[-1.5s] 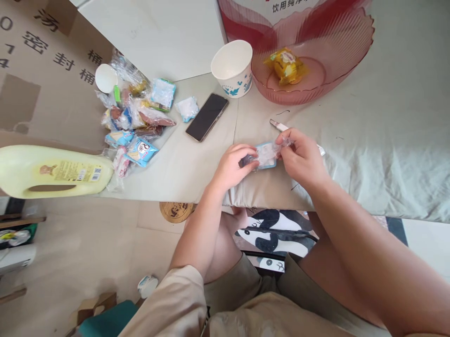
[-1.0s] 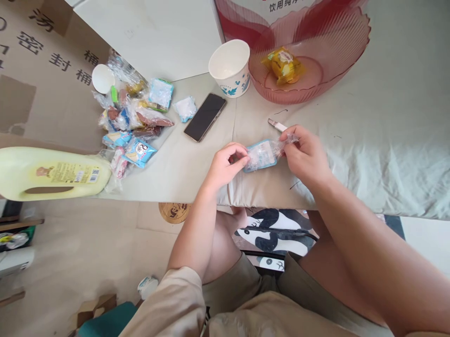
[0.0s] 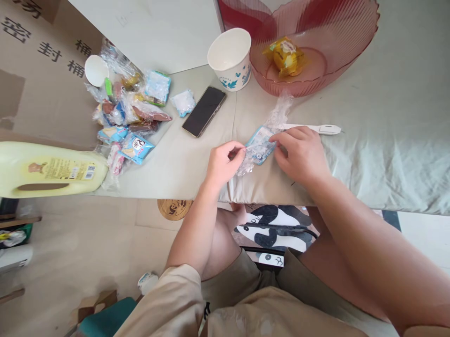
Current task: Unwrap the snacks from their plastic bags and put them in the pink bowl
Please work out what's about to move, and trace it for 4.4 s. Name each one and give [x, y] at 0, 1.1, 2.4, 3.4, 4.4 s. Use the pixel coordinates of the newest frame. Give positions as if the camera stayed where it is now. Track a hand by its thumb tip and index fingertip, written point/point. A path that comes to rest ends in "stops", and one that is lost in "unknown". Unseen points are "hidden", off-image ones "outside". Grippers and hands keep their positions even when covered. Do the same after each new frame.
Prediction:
clear plastic wrap: [262, 142] [255, 137] [256, 138] [247, 153] [245, 145]
left hand: [245, 150]/[247, 153] [245, 136]/[242, 148] [261, 161]/[248, 134] [229, 149]/[224, 133] [211, 126]/[211, 138]
right hand: [277, 147]/[266, 143] [255, 156]/[257, 118] [270, 145]/[268, 124] [290, 142]/[284, 131] [282, 127]/[279, 134]

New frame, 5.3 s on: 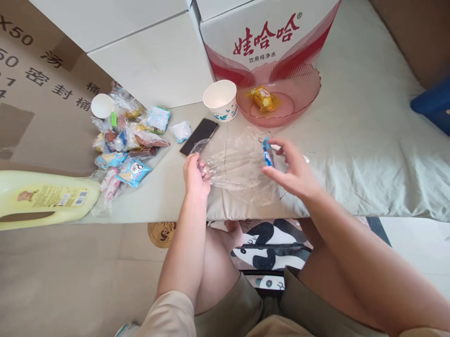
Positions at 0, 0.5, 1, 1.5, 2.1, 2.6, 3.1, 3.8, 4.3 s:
blue snack packet: [268, 153] [284, 98] stops
clear plastic wrap: [241, 164] [243, 163] [235, 170] [238, 179] [252, 201] [252, 196] [245, 184] [243, 190] [243, 192]
right hand: [260, 168]/[266, 148] [274, 138]/[276, 131] [258, 175]/[252, 158] [264, 186]/[258, 170] [282, 189]/[281, 191] [294, 179]/[297, 182] [276, 191]/[269, 189] [283, 185]/[281, 187] [284, 186]/[282, 187]

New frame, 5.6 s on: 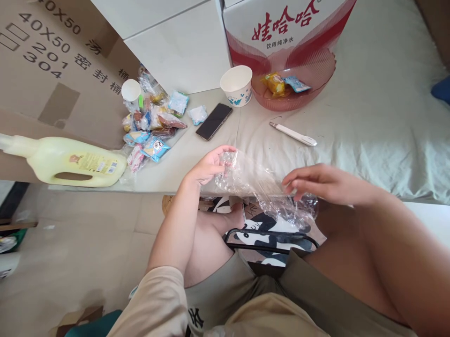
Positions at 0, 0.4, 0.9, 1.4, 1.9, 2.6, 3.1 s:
clear plastic wrap: [264, 185] [260, 201] [259, 156] [270, 161] [265, 142] [264, 147] [266, 139]
left hand: [227, 173]/[235, 152] [237, 178]/[250, 152] [257, 164]/[262, 153] [242, 137]/[244, 147] [252, 147]/[249, 136] [241, 138]/[238, 147] [253, 141]/[245, 139]
right hand: [288, 181]/[284, 186] [262, 195]/[261, 191] [267, 163]/[265, 158] unknown

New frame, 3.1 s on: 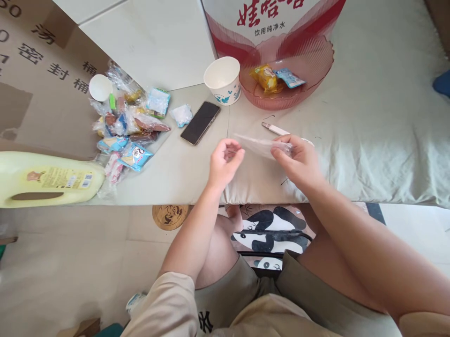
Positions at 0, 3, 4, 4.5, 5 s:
brown snack packet: [152, 124] [154, 128] [259, 128] [242, 133] [235, 130]
clear plastic wrap: [148, 121] [152, 127] [259, 127] [242, 131] [234, 129]
white utility knife: [285, 133] [285, 133] [285, 133] [301, 123] [294, 131]
left hand: [245, 148]/[236, 146] [158, 133]/[158, 129] [275, 134]/[261, 124] [250, 140]/[233, 120] [238, 141]/[226, 115]
right hand: [271, 148]/[275, 150] [236, 173]/[235, 176] [278, 149]/[267, 138] [308, 131]/[300, 128] [302, 135]/[295, 134]

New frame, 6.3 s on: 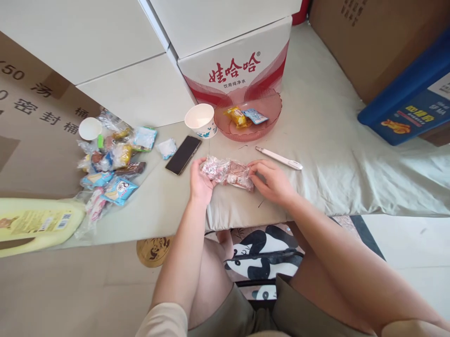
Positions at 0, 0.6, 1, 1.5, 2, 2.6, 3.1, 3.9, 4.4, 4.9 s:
brown snack packet: [238, 175] [242, 164] [238, 171] [238, 187] [233, 181] [240, 197] [253, 170] [250, 113] stops
clear plastic wrap: [226, 172] [233, 166] [241, 172] [233, 192] [220, 187] [231, 215] [223, 195] [226, 201] [231, 187] [232, 185]
left hand: [205, 160]/[209, 162] [209, 164]/[210, 159] [219, 171]/[216, 162] [213, 187]/[213, 176] [196, 202]/[201, 200] [228, 203]/[227, 194] [201, 172]/[205, 181] [190, 175]/[201, 174] [197, 174]/[184, 161] [199, 183]/[196, 181]
right hand: [252, 175]/[249, 178] [265, 168]/[262, 158] [274, 164]/[270, 165] [270, 173]/[263, 168] [253, 194]/[253, 196] [244, 209]/[233, 193] [244, 166]/[243, 165] [245, 172]/[249, 155] [256, 168]/[265, 148] [260, 171]/[259, 169]

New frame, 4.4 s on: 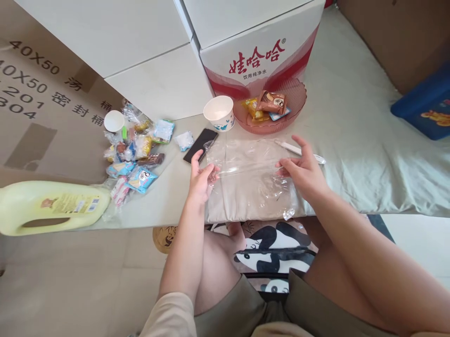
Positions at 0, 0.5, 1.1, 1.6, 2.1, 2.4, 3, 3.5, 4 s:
clear plastic wrap: [250, 178] [251, 176] [250, 183] [281, 217] [249, 176] [247, 175] [255, 179] [249, 171] [248, 184]
left hand: [217, 163]/[203, 151] [218, 173]/[215, 171] [218, 172]/[213, 166] [238, 177]/[241, 172] [241, 173]/[239, 171] [234, 171]/[232, 166] [242, 178]/[241, 177] [246, 171]/[243, 165] [229, 169]/[230, 181]
right hand: [278, 159]/[286, 139] [281, 162]/[279, 161] [280, 160]/[277, 153] [255, 187]/[254, 190] [251, 171]/[257, 173] [258, 170]/[256, 165] [266, 167]/[269, 152] [259, 171]/[261, 167] [264, 170]/[264, 178]

